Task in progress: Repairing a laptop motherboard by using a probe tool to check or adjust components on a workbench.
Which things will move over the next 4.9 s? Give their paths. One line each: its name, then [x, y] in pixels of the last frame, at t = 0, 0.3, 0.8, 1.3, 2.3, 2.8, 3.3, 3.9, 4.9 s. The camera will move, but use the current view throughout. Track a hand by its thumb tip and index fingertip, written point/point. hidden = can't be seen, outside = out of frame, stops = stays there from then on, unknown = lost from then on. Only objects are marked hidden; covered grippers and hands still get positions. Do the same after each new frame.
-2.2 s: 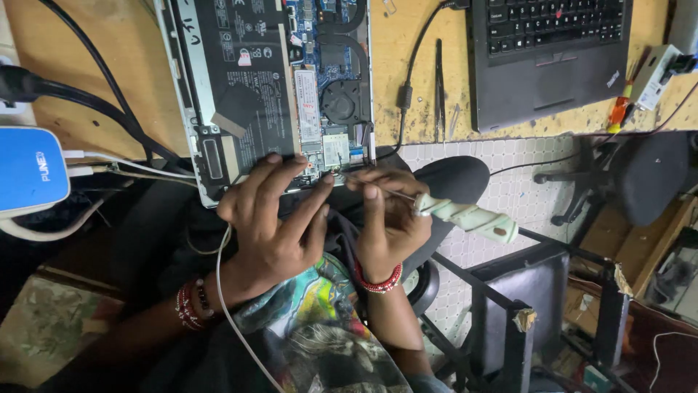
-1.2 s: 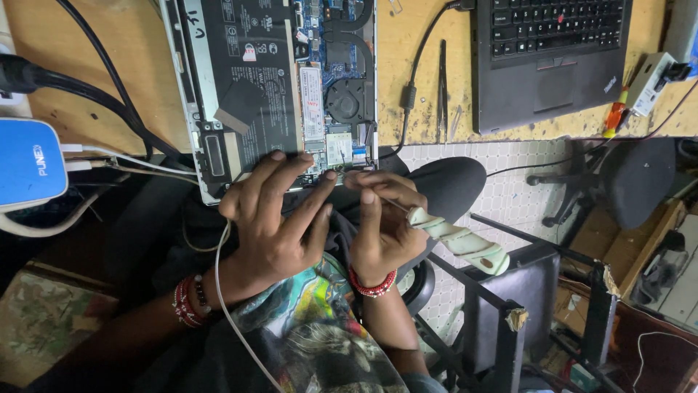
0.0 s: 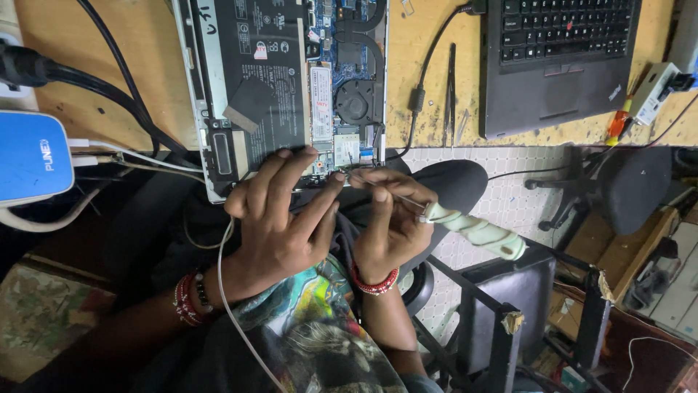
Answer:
screwdriver with white ridged handle: [450, 219] [450, 219] [452, 216] [446, 224] [468, 226] [463, 247] [371, 244] [371, 246] [364, 252]
left hand: [335, 200]/[341, 176] [334, 200]/[341, 175] [324, 192]/[341, 178] [322, 199]/[341, 178] [353, 183]/[354, 185] [340, 185]/[342, 189] [335, 187]/[338, 173] [328, 188]/[346, 180] [330, 190]/[343, 180]
right hand: [385, 188]/[392, 192] [384, 187]/[391, 191] [381, 185]/[385, 191] [377, 188]/[378, 190] [409, 194]/[410, 194] [410, 204]/[411, 201] [356, 175]/[356, 164] [366, 180]/[364, 173] [363, 183]/[359, 184]

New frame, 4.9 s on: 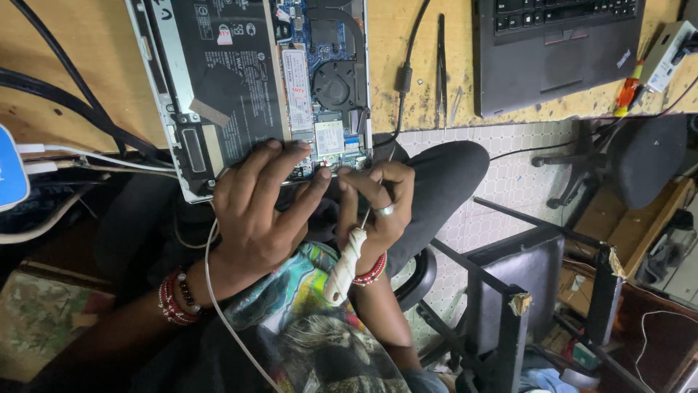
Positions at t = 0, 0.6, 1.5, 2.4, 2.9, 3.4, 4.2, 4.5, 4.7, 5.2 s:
screwdriver with white ridged handle: [353, 246] [336, 243] [336, 238] [358, 236] [343, 238] [341, 230] [340, 228] [338, 227] [335, 225] [327, 227]
left hand: [313, 184]/[326, 172] [315, 178]/[326, 175] [320, 179]/[327, 177] [312, 178]/[322, 179] [321, 175]/[326, 176] [305, 180]/[323, 174] [309, 181]/[324, 177] [308, 180]/[315, 185] stops
right hand: [349, 173]/[345, 174] [342, 174]/[339, 178] [341, 178]/[343, 171] [345, 172]/[342, 169] [338, 171]/[343, 169] [335, 179]/[337, 174] [337, 178]/[337, 175] [341, 175]/[337, 178] [338, 176]/[337, 177] [337, 182]/[335, 171]

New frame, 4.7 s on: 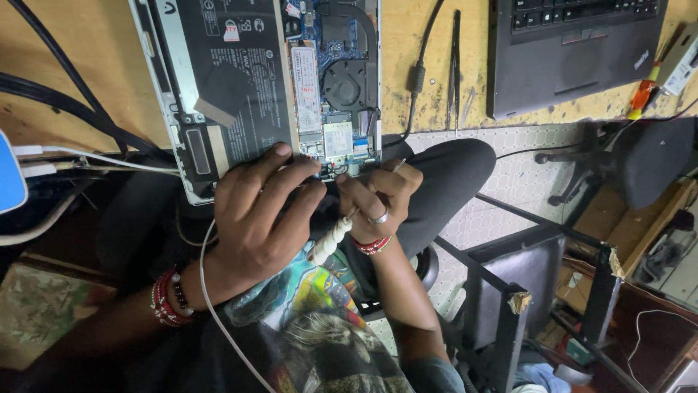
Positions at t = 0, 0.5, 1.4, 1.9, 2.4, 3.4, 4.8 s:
screwdriver with white ridged handle: [340, 228] [332, 229] [348, 226] [353, 229] [490, 243] [472, 207] [471, 197]
left hand: [311, 179]/[318, 190] [314, 189]/[320, 191] [336, 185]/[341, 181] [331, 180]/[346, 176] [338, 177]/[357, 169] [333, 186]/[355, 167] [337, 178]/[349, 168]
right hand: [344, 178]/[343, 179] [343, 183]/[341, 172] [356, 170]/[357, 171] [363, 172]/[355, 167] [439, 188]/[449, 183] [393, 171]/[401, 175] [388, 162]/[389, 172]

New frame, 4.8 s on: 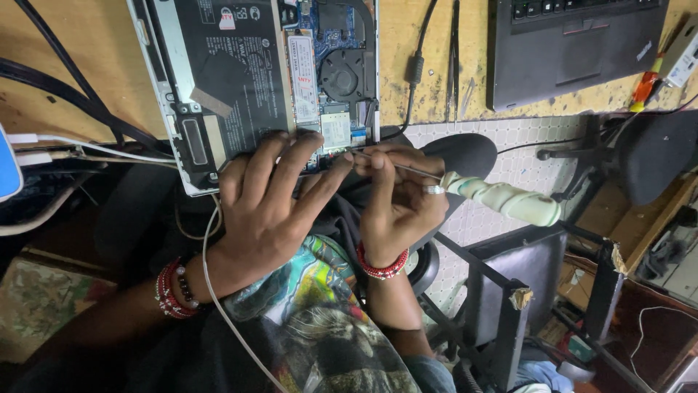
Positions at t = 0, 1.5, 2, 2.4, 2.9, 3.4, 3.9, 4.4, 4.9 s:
screwdriver with white ridged handle: [469, 187] [460, 215] [463, 213] [457, 229] [456, 224] [461, 217] [456, 217] [457, 215] [427, 255]
left hand: [334, 168]/[346, 158] [328, 174]/[339, 174] stops
right hand: [386, 152]/[386, 162] [382, 172]/[387, 179] [386, 172]/[390, 179] [383, 176]/[390, 180] [380, 175]/[388, 182] [381, 176]/[385, 180] [377, 177]/[383, 182] [378, 175]/[384, 180] [366, 186]/[373, 191]

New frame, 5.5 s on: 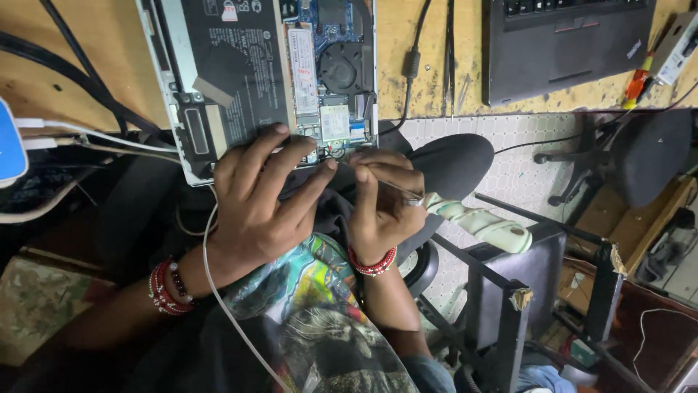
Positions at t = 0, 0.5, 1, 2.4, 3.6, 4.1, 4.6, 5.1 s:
screwdriver with white ridged handle: [449, 210] [445, 214] [444, 213] [457, 192] [457, 178] [460, 181] [459, 182] [458, 190]
left hand: [318, 178]/[332, 168] [315, 176]/[328, 162] [316, 173]/[329, 160] [317, 167]/[329, 156] [318, 165]/[331, 163] stops
right hand: [369, 167]/[370, 171] [369, 168]/[374, 173] [367, 168]/[372, 173] [371, 160]/[378, 165] [366, 152]/[368, 157] stops

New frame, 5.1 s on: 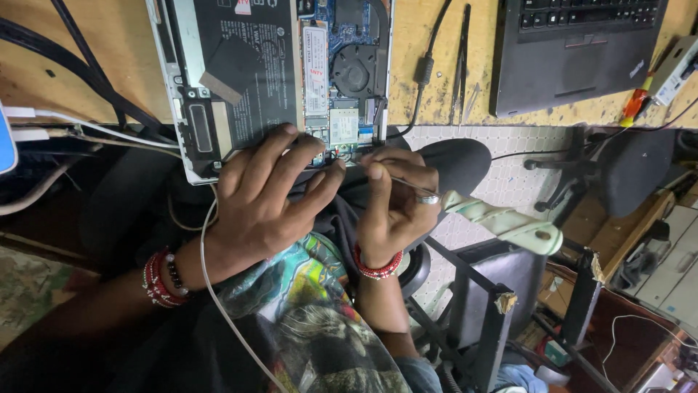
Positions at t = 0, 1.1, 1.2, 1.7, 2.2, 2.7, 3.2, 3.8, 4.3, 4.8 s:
screwdriver with white ridged handle: [467, 209] [452, 221] [452, 223] [554, 89] [490, 44] stops
black tweezers: [460, 64] [460, 64] [460, 64] [460, 64] [460, 64] [464, 60] [484, 127] [457, 144] [441, 134] [437, 134]
left hand: [326, 171]/[339, 168] [326, 169]/[345, 166] [328, 172]/[346, 165] [328, 181]/[348, 169] [342, 190]/[361, 174] [337, 188]/[363, 174] [339, 197]/[343, 171] [369, 205]/[378, 174] [387, 181]/[385, 153] [385, 183]/[391, 150]
right hand: [381, 165]/[383, 171] [374, 165]/[377, 171] [374, 165]/[376, 172] [476, 133]/[482, 118] [492, 96]/[483, 107] [464, 87]/[478, 66] [466, 131]/[479, 118] [448, 143]/[458, 138] [435, 128]/[439, 126] [432, 123]/[434, 125]

